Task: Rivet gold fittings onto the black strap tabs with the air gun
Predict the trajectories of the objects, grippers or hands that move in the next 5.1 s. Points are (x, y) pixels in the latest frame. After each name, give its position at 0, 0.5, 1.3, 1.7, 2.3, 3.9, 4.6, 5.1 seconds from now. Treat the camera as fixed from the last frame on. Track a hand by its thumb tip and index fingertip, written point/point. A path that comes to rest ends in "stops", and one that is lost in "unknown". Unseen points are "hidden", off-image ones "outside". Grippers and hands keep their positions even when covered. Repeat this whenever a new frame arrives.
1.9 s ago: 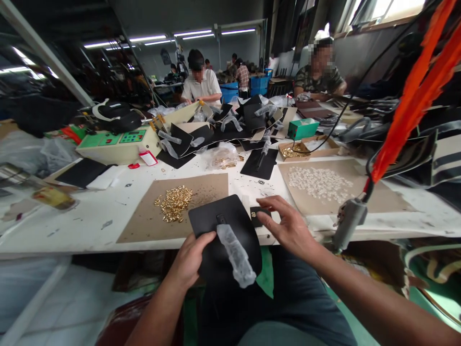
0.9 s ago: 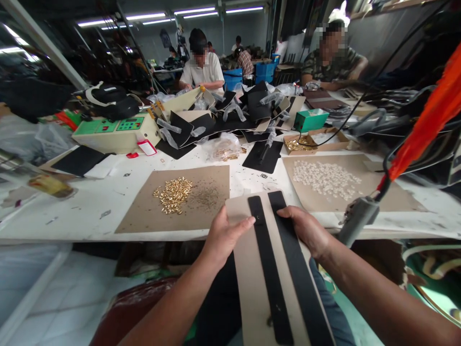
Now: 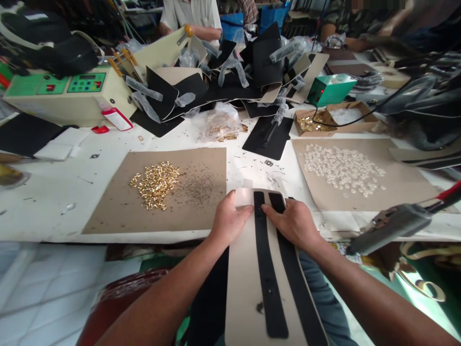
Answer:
beige and black bag panel with straps: (268, 269) (267, 263) (265, 261) (262, 259) (265, 232) (268, 259) stops
gray air gun with orange strap: (393, 227) (393, 227) (393, 227) (393, 227) (393, 227) (393, 227) (393, 227) (383, 207)
left hand: (252, 206)/(249, 198) (249, 203)/(247, 196) (247, 203)/(243, 182) (259, 211)/(258, 202) (261, 207)/(255, 199) (262, 216)/(256, 205) (263, 217)/(256, 206) (264, 223)/(256, 210)
right hand: (265, 205)/(272, 215) (263, 202)/(272, 212) (262, 202)/(270, 207) (262, 200)/(267, 195) (410, 201)/(401, 200) unknown

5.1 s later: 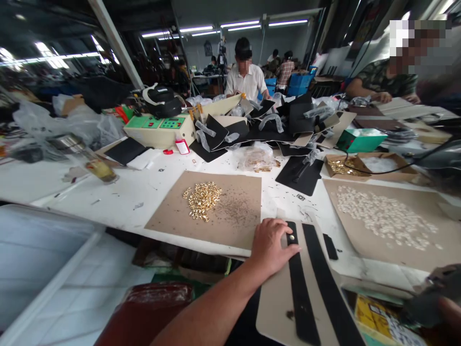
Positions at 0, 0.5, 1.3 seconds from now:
gray air gun with orange strap: (435, 255) (422, 234) (336, 199)

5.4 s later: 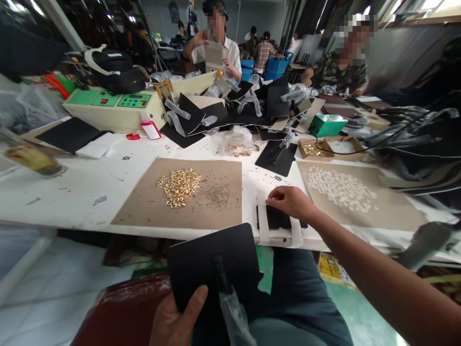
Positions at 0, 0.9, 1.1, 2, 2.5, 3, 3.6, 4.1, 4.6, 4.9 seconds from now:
beige and black bag panel with straps: (216, 281) (231, 277) (230, 279) (259, 260) (279, 246) (301, 304) (286, 277) (287, 260) (282, 256) (283, 257)
small round rivet cap: hidden hidden hidden hidden hidden (305, 342) (286, 301) (289, 277) stops
left hand: (206, 283)/(208, 277) (224, 282)/(223, 277) (223, 284)/(224, 281) unknown
right hand: (269, 201)/(272, 203) (274, 218)/(272, 214) (272, 217)/(273, 216) (282, 204)/(279, 205) (285, 313)/(266, 259) (308, 242)/(290, 241) (286, 233)/(283, 229) (279, 210)/(282, 216) stops

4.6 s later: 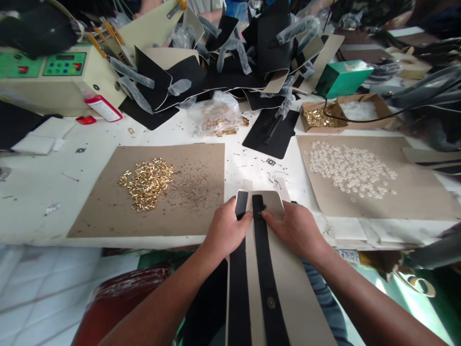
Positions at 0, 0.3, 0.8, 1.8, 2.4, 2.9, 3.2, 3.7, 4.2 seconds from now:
beige and black bag panel with straps: (267, 271) (267, 273) (276, 278) (270, 273) (270, 283) (269, 284) (268, 282) (270, 279) (270, 277)
gray air gun with orange strap: (439, 254) (439, 254) (439, 254) (439, 254) (439, 254) (439, 254) (439, 254) outside (457, 235)
small round rivet cap: (271, 302) (271, 302) (271, 296) (268, 293) (271, 297) (271, 298) (270, 297) stops
left hand: (248, 212)/(250, 206) (254, 216)/(253, 191) (258, 218)/(259, 205) (258, 216)/(257, 204) (260, 222)/(257, 207) (261, 222)/(256, 208) (260, 222)/(257, 207) (259, 221)/(259, 211) (259, 222)/(260, 212)
right hand: (265, 211)/(273, 215) (265, 211)/(271, 210) (299, 208)/(298, 193) (360, 197)/(357, 199) (268, 214)/(268, 219) (262, 214)/(262, 219) (262, 211)/(263, 215) (440, 269)/outside (424, 239)/(420, 229)

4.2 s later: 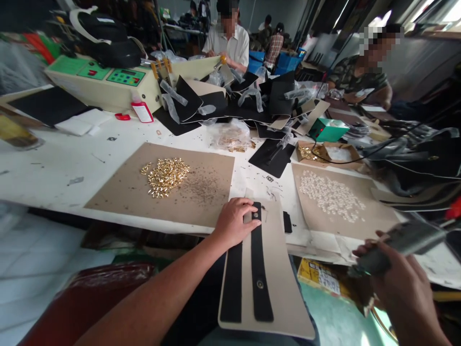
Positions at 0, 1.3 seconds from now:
gray air gun with orange strap: (398, 244) (282, 182)
right hand: (374, 241)/(374, 238) (253, 191)/(260, 199)

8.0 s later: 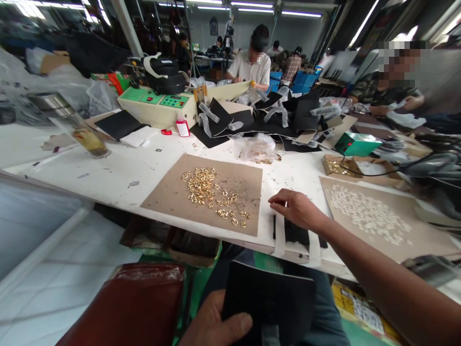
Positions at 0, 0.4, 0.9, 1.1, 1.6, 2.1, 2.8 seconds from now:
beige and black bag panel with straps: (270, 306) (302, 308) (313, 303) (312, 301) (311, 302) (311, 301) (304, 301)
left hand: (257, 321)/(271, 304) (287, 319)/(295, 306) (300, 310)/(303, 300) (299, 308)/(302, 297) (299, 311)/(302, 301) (301, 307)/(304, 298) (296, 298)/(296, 289)
right hand: (273, 205)/(269, 206) (297, 226)/(288, 222) (295, 222)/(294, 222) (293, 223)/(290, 224) (294, 223)/(290, 224) (292, 221)/(291, 225) (301, 223)/(295, 219)

